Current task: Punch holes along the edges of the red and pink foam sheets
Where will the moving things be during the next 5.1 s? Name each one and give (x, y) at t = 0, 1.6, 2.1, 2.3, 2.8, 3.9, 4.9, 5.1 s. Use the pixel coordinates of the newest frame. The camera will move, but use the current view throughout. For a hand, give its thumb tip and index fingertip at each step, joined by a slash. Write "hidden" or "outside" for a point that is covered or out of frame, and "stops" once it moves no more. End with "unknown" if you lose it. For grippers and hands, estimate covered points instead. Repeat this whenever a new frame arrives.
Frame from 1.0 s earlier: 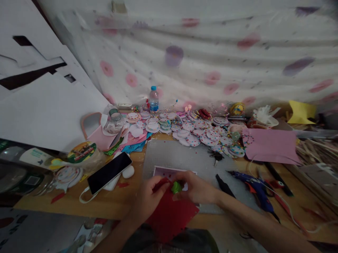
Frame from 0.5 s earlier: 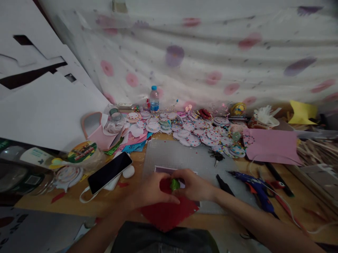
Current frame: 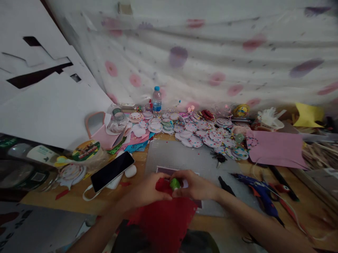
red foam sheet: (166, 219) (172, 207) (173, 210) (169, 210) (168, 211) (162, 217) (164, 219) (165, 219)
small green hole punch: (175, 184) (180, 181) (180, 185) (179, 184) (177, 182) (182, 180) (178, 189) (178, 186)
left hand: (171, 199)/(172, 179) (171, 181)/(174, 180) (172, 183)/(174, 183) (172, 186)/(173, 180) (180, 200)/(178, 175) (165, 186)/(169, 187) (167, 188)/(174, 189) (167, 185)/(173, 186)
right hand: (174, 195)/(171, 189) (180, 195)/(175, 184) (180, 196)/(176, 187) (179, 195)/(175, 186) (181, 189)/(176, 186) (180, 190)/(180, 185) (182, 199)/(175, 192) (180, 199)/(172, 189)

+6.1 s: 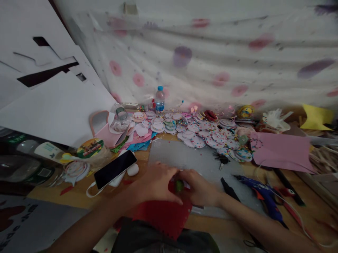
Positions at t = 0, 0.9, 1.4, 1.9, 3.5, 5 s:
red foam sheet: (163, 215) (164, 208) (161, 218) (159, 217) hidden (163, 222)
small green hole punch: (179, 185) (182, 181) (182, 179) (183, 180) (183, 179) (187, 167)
left hand: (181, 204)/(180, 177) (169, 184)/(173, 183) (166, 186)/(165, 188) (163, 187)/(163, 190) unknown
right hand: (181, 192)/(177, 190) (179, 188)/(179, 185) (181, 169)/(181, 185) (181, 193)/(180, 183) (186, 189)/(183, 183) (190, 158)/(178, 168)

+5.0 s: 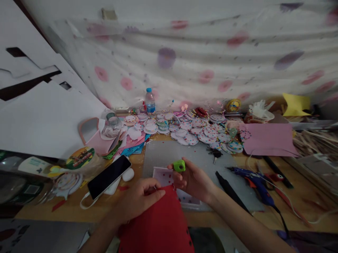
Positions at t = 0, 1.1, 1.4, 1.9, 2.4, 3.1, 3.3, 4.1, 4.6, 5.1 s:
red foam sheet: (158, 225) (172, 218) (189, 219) (188, 226) (190, 225) (190, 224) (190, 224) (182, 215) (182, 212) (184, 216)
small green hole punch: (180, 166) (168, 185) (155, 180) (162, 186) (162, 185) (165, 188) (165, 187) (163, 185) (163, 184) hidden
left hand: (164, 191)/(162, 196) (168, 190)/(168, 186) (151, 183)/(156, 184) (157, 184)/(162, 190) (158, 186)/(163, 191) (170, 193)/(171, 190) (171, 191)/(171, 190) (165, 187)/(170, 186) (166, 187)/(170, 186) unknown
right hand: (182, 157)/(170, 168) (176, 193)/(172, 191) (184, 185)/(186, 191) (176, 188)/(180, 195) (177, 187)/(179, 195) (173, 188)/(175, 195) (172, 187)/(173, 194) (169, 182)/(170, 189) (169, 181)/(172, 189) (169, 192)/(165, 182)

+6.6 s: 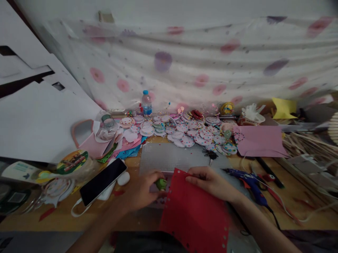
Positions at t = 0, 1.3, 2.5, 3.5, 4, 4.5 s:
red foam sheet: (195, 212) (190, 211) (186, 211) (184, 213) (183, 211) (180, 215)
left hand: (166, 191)/(168, 181) (161, 180)/(164, 182) (166, 187)/(167, 183) stops
right hand: (187, 178)/(189, 187) (177, 176)/(182, 186) (174, 179)/(178, 188) (173, 179)/(177, 187) (172, 184)/(172, 183) (164, 196)/(167, 188)

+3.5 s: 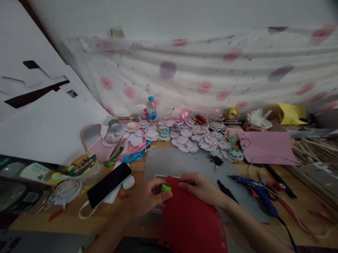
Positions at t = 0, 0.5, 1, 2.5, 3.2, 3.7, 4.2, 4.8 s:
red foam sheet: (190, 219) (188, 218) (185, 222) (181, 175) (176, 190) (179, 198) (183, 211) (183, 211)
small green hole punch: (166, 188) (166, 188) hidden (154, 158) (154, 170) (155, 175) (156, 180) (156, 180)
shallow white box tray: (160, 179) (160, 179) (160, 179) (157, 167) (166, 155) stops
black utility knife: (228, 193) (228, 193) (228, 193) (228, 193) (228, 193) (229, 199) (198, 191) (177, 182)
right hand: (179, 184)/(182, 193) (178, 189)/(177, 188) (169, 201)/(172, 194) (192, 163)/(188, 162) (188, 179)/(187, 182) (229, 204)/(230, 195) (207, 200)/(201, 187) (187, 189)/(177, 178)

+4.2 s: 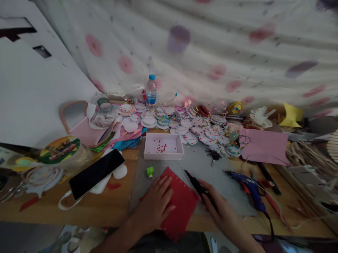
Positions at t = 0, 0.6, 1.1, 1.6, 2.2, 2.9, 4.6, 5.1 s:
red foam sheet: (177, 202) (177, 202) (177, 202) (177, 202) (177, 202) (176, 204) (169, 200) (197, 233)
black utility knife: (202, 191) (179, 179) (184, 182) (210, 202) (219, 183) (217, 180) stops
left hand: (172, 206)/(175, 192) (169, 194)/(171, 178) (169, 193)/(172, 176) (169, 193)/(173, 175) (169, 194)/(175, 178) (170, 204)/(173, 182) (142, 181)/(146, 184) (143, 173)/(159, 168)
right hand: (204, 196)/(198, 182) (185, 183)/(174, 171) (193, 190)/(180, 178) (222, 216)/(199, 197) (224, 191)/(214, 175) (175, 178)/(177, 180) (187, 210)/(183, 195) (206, 208)/(202, 211)

